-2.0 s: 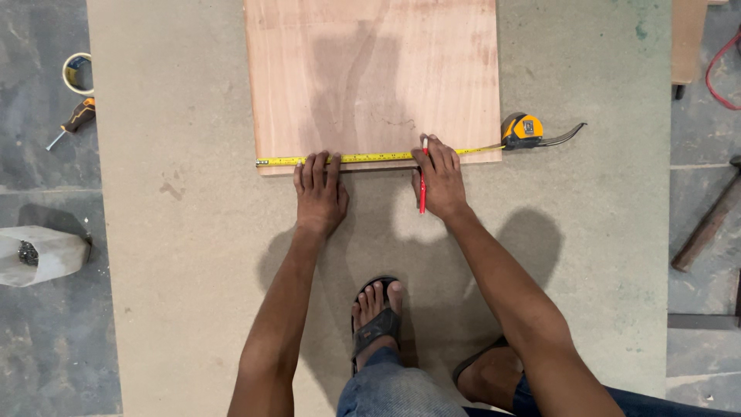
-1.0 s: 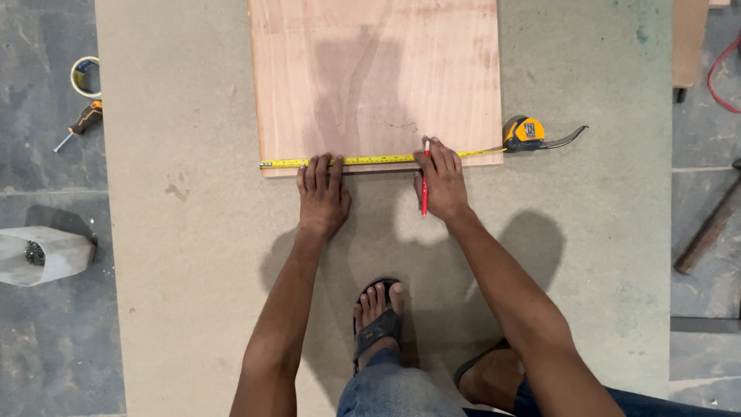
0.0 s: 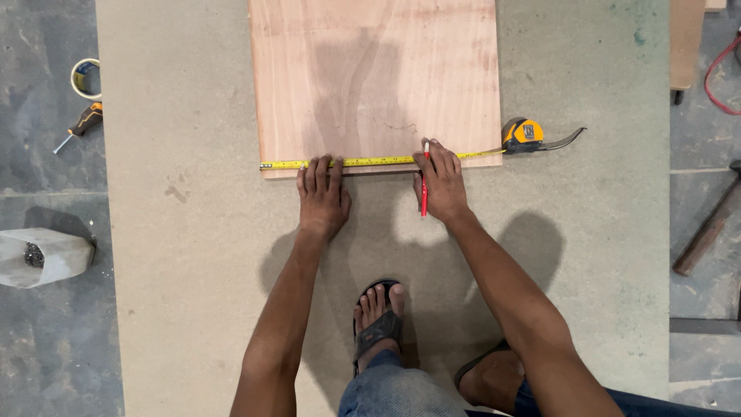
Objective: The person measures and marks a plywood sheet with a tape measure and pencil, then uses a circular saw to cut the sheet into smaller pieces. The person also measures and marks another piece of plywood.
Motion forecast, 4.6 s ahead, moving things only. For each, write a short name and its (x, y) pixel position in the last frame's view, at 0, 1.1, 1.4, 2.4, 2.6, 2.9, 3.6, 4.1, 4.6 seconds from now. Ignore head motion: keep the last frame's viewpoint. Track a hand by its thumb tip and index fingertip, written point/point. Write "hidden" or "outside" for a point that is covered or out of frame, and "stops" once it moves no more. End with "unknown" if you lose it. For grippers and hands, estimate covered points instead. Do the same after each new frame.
yellow and black tape measure: (522, 136) (513, 132) stops
red pencil: (425, 182) (424, 162) (428, 144) (428, 142) (430, 142) (431, 144) (431, 143) (431, 145) (509, 141)
left hand: (345, 191)/(338, 158) (358, 190)/(357, 163) (360, 191)/(359, 163) (361, 189)/(361, 160) (362, 189)/(361, 160) (361, 189)/(361, 161) (361, 189)/(360, 161) (359, 190)/(359, 160) (359, 180)/(360, 163)
right hand: (417, 176)/(417, 155) (411, 151)/(407, 138) (404, 155)/(401, 150) (406, 153)/(402, 152) (407, 153)/(402, 153) (407, 152)/(402, 152) (407, 153)/(400, 153) (405, 150)/(399, 149) (497, 132)/(507, 110)

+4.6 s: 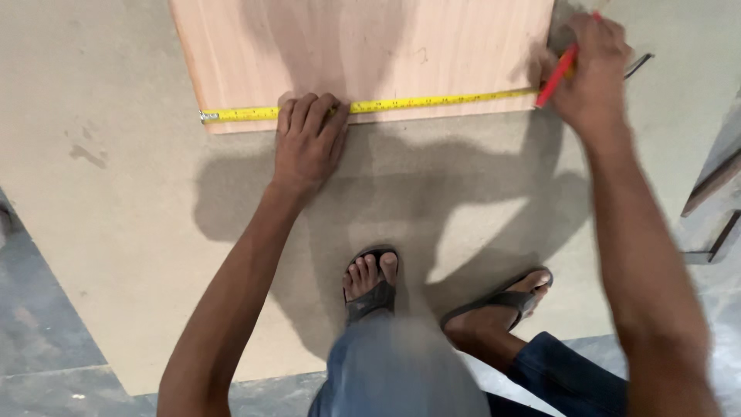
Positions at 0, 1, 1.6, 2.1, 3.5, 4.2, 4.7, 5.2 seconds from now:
yellow and black tape measure: (570, 70) (484, 18) (529, 75) (536, 75) (543, 30) (540, 43) stops
red pencil: (558, 75) (535, 19) (581, 71) (583, 66) (419, 60) (423, 56) (425, 44) (424, 48)
left hand: (343, 131)/(344, 107) (238, 43)/(237, 28) (286, 121)/(287, 93) (304, 113)/(301, 85) (335, 121)/(329, 77) stops
right hand: (543, 57)/(568, 24) (475, 32)/(495, 6) (526, 80)/(541, 62) (545, 70)/(562, 51) (390, 46)/(384, 30) (381, 65)/(380, 63) stops

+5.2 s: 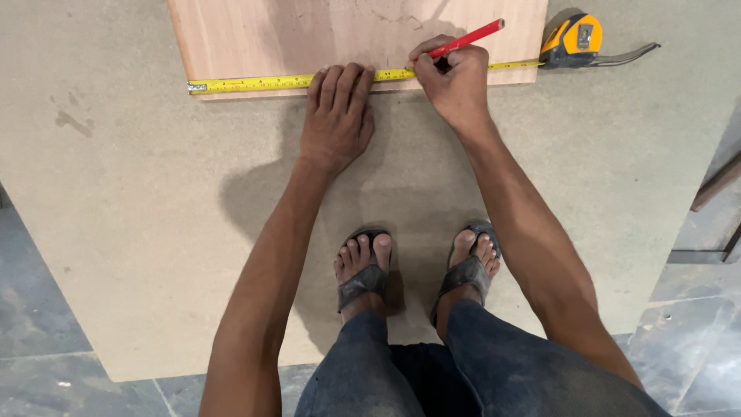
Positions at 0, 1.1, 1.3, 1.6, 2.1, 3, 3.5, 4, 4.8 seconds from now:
yellow and black tape measure: (573, 41) (575, 44) (577, 44) (577, 41) (575, 40) (572, 33) (568, 33) (609, 2) outside
red pencil: (461, 41) (467, 49) (468, 49) (467, 47) (466, 47) (481, 38) (583, 56) outside outside
left hand: (368, 111)/(367, 68) (368, 110)/(368, 69) (369, 110)/(368, 69) (368, 109)/(367, 68) (367, 108)/(366, 67) (365, 105)/(365, 62) (365, 87)/(370, 66) (338, 53)/(341, 37) outside
right hand: (421, 55)/(414, 59) (424, 60)/(416, 66) (426, 58)/(416, 63) (425, 56)/(416, 61) (422, 54)/(413, 56) (437, 44)/(425, 42) (553, 44)/(588, 21) outside outside

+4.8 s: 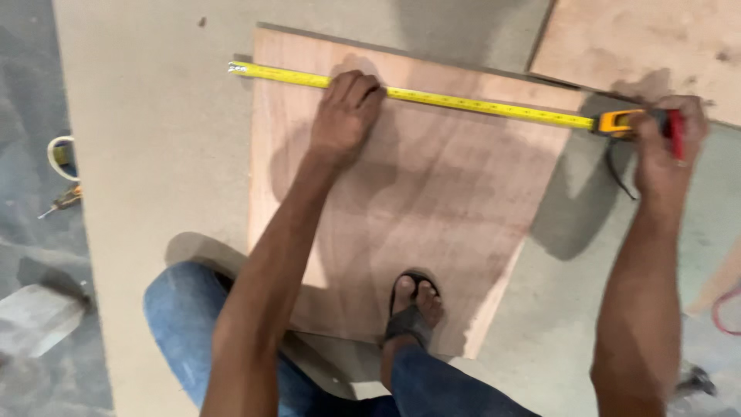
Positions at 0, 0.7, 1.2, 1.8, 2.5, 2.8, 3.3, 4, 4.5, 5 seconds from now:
yellow and black tape measure: (625, 124) (637, 86) (605, 33) (579, 47) (582, 45) (586, 43) (590, 42) (589, 44) (587, 43) (583, 37)
red pencil: (676, 134) (629, 135) (547, 96) (492, 95) (495, 103) (494, 107) (494, 109) (496, 111) (494, 108) (511, 102)
left hand: (381, 113)/(385, 98) (390, 117)/(395, 92) (400, 117)/(405, 84) (399, 122)/(403, 89) (402, 121)/(406, 88) (402, 121)/(407, 89) (402, 119)/(408, 86) stops
right hand: (640, 132)/(652, 132) (620, 103)/(641, 99) (529, 70)/(527, 50) (452, 93)/(454, 93) (457, 95)/(460, 94) (457, 96)/(461, 94) (456, 96)/(462, 92) (458, 95)/(463, 92) (457, 93)/(460, 90) (477, 83)/(475, 77)

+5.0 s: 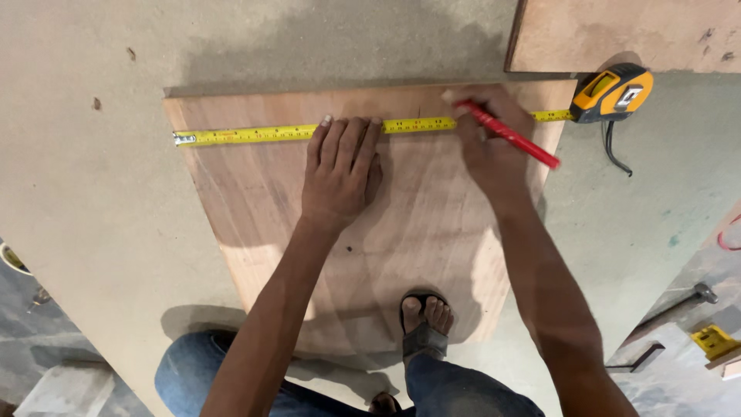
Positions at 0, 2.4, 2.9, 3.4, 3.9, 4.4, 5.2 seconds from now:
yellow and black tape measure: (613, 94) outside stops
red pencil: (508, 133) (490, 332) (530, 338) (481, 358) (471, 349) (465, 310) (464, 315)
square pinkish plywood sheet: (382, 215) (359, 241) (359, 238) (378, 220) stops
left hand: (373, 157)/(373, 119) (258, 315)/(220, 309) (239, 329)/(217, 323) (389, 329)/(368, 305) (380, 335)/(362, 309) (377, 313)/(360, 285) (376, 316)/(360, 295)
right hand: (462, 108)/(459, 103) (505, 322)/(501, 303) (524, 332)/(523, 316) (464, 349)/(470, 344) (456, 342)/(466, 334) (451, 298)/(461, 291) (449, 307)/(456, 299)

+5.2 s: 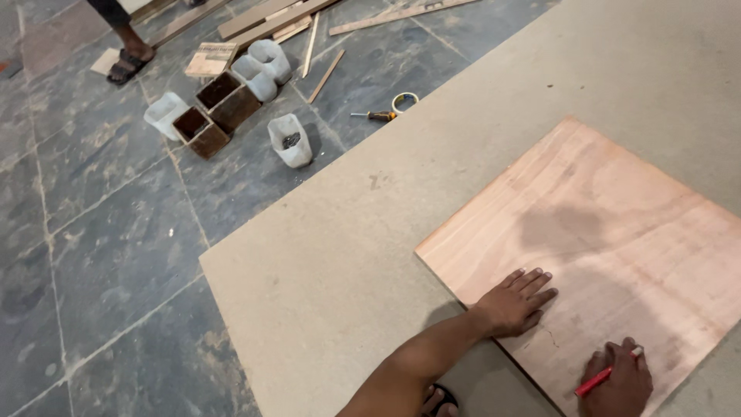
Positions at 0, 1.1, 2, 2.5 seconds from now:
red pencil: (597, 379) (639, 407) (648, 408) (638, 403)
left hand: (540, 315)/(553, 290) (570, 323)/(588, 299) (577, 330)/(592, 302) (564, 330)/(576, 303)
right hand: (598, 353)/(612, 346) (674, 376)/(674, 367) (652, 383)/(670, 373) (648, 379)/(658, 366)

